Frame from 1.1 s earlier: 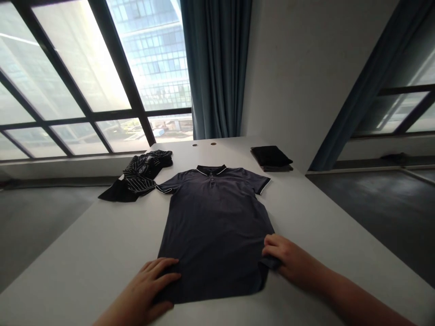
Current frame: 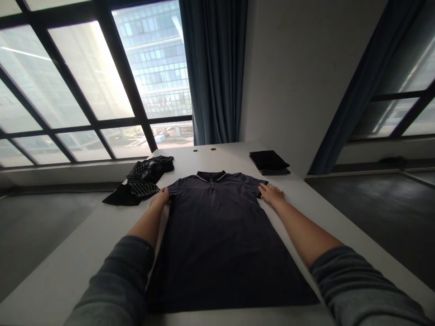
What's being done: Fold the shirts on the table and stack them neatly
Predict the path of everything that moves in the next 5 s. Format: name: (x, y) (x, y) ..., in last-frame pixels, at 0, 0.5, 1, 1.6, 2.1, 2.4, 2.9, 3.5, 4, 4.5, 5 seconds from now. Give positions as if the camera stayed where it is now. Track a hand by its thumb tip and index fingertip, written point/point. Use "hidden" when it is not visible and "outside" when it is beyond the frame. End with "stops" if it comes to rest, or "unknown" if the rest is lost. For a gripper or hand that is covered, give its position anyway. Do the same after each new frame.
right hand: (260, 187)/(261, 185) (264, 188)/(271, 186) (264, 185)/(267, 181) (261, 184)/(260, 180) (261, 186)/(261, 183) (260, 183)/(261, 178) (257, 186)/(258, 181) (238, 194)/(228, 182) (233, 189)/(232, 183) (231, 180)/(234, 174) (236, 196)/(235, 187)

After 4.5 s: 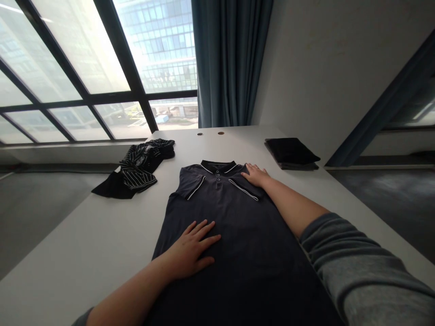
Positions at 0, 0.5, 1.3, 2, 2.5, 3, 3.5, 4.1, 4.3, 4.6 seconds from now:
dark navy polo shirt with white trim: (226, 223) (228, 221) (238, 223) (234, 220) (232, 220) (229, 221) (228, 220) (228, 219) (232, 219) (234, 219)
left hand: (212, 261)/(222, 237) (225, 174)/(227, 174) (242, 161)/(239, 161) (267, 190)/(263, 179) (310, 318)/(321, 287) (259, 197)/(255, 185) (237, 178)/(230, 171) (229, 186)/(220, 177) (246, 207)/(241, 192) (253, 217)/(250, 201)
right hand: (241, 173)/(245, 165) (248, 195)/(247, 182) (278, 180)/(278, 182) (279, 182)/(277, 179) (277, 180)/(273, 176) (280, 180)/(277, 173) (278, 180)/(278, 169) (278, 180)/(277, 169) (274, 176)/(274, 163) (259, 178)/(253, 162)

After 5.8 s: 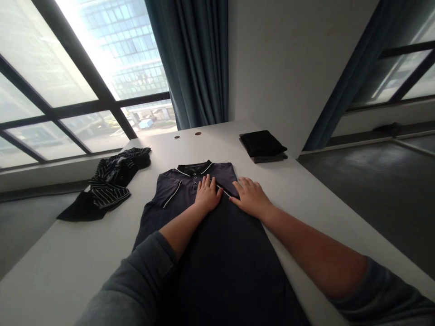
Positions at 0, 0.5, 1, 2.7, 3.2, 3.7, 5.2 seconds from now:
dark navy polo shirt with white trim: (207, 223) (200, 231) (195, 248) (193, 239) (211, 241) (212, 232) (217, 224)
left hand: (222, 190)/(214, 178) (156, 279)/(162, 254) outside/(153, 294) outside outside (191, 324)/(193, 303) (302, 325)/(312, 317)
right hand: (230, 198)/(233, 184) (233, 212)/(228, 197) outside/(237, 296) (151, 195)/(158, 190) (184, 183)/(184, 184) (181, 188)/(184, 181) (229, 168)/(231, 168)

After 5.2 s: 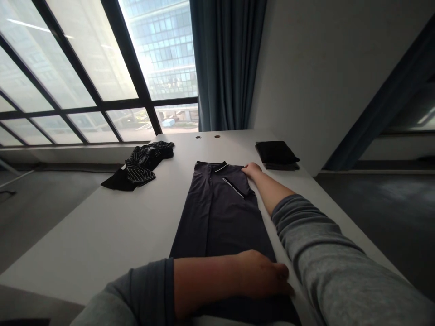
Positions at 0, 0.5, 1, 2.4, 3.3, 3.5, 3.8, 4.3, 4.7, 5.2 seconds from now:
dark navy polo shirt with white trim: (223, 214) (222, 211) (211, 211) (211, 209) (207, 217) (207, 220) (207, 213) (212, 204) (213, 206) (215, 210)
left hand: (282, 294)/(293, 293) (260, 288)/(258, 284) (206, 304)/(201, 300) (206, 260)/(215, 240) (171, 281)/(179, 276) (164, 283)/(172, 279) (169, 242)/(173, 238) (185, 214)/(187, 211) (188, 186)/(188, 181) (199, 170)/(197, 162)
right hand: (242, 170)/(244, 171) (237, 160)/(238, 157) (217, 165)/(219, 162) (218, 182)/(215, 173) (230, 292)/(219, 290) (232, 297)/(224, 292) (232, 242)/(227, 236) (229, 219)/(227, 216) (230, 185)/(231, 184) (223, 167)/(226, 168)

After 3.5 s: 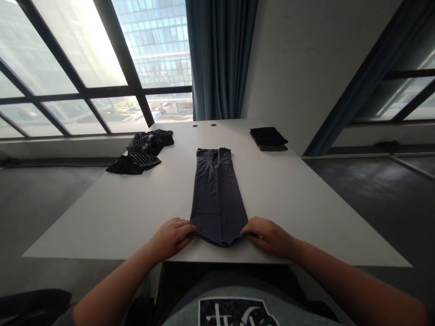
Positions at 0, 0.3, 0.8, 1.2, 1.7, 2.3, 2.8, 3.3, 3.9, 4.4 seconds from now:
dark navy polo shirt with white trim: (217, 190) (217, 184) (217, 181) (218, 184) (219, 188) (218, 181) (219, 189) (218, 190) (218, 192) (217, 182)
left hand: (192, 234)/(197, 232) (192, 204)/(194, 203) (197, 189)/(198, 187) (195, 167)/(194, 164) (202, 155)/(199, 147) (199, 149)/(197, 142) (195, 174)/(200, 171) (199, 177)/(201, 173) (190, 187)/(202, 183) (198, 152)/(202, 151)
right hand: (248, 234)/(240, 233) (244, 199)/(239, 197) (236, 189)/(233, 188) (232, 164)/(232, 164) (224, 151)/(226, 151) (228, 145)/(233, 141) (238, 172)/(232, 170) (237, 177)/(230, 172) (235, 183)/(224, 180) (231, 152)/(226, 151)

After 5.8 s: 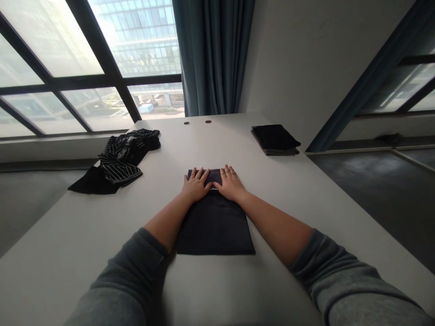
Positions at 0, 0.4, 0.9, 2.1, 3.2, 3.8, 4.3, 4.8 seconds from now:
dark navy polo shirt with white trim: (214, 210) (214, 208) (213, 203) (216, 224) (209, 222) (212, 202) (269, 105) (275, 132)
left hand: (212, 184)/(209, 171) (193, 173)/(189, 171) (192, 169)/(189, 162) (211, 233)/(211, 220) (183, 206)/(173, 190) (169, 207)/(165, 195) (171, 212)/(171, 201) (171, 211)/(171, 202)
right hand: (213, 183)/(219, 169) (223, 176)/(231, 168) (222, 168)/(226, 164) (232, 231)/(230, 216) (226, 221)/(227, 191) (229, 187)/(213, 181) (281, 112)/(287, 102) (281, 141)/(290, 135)

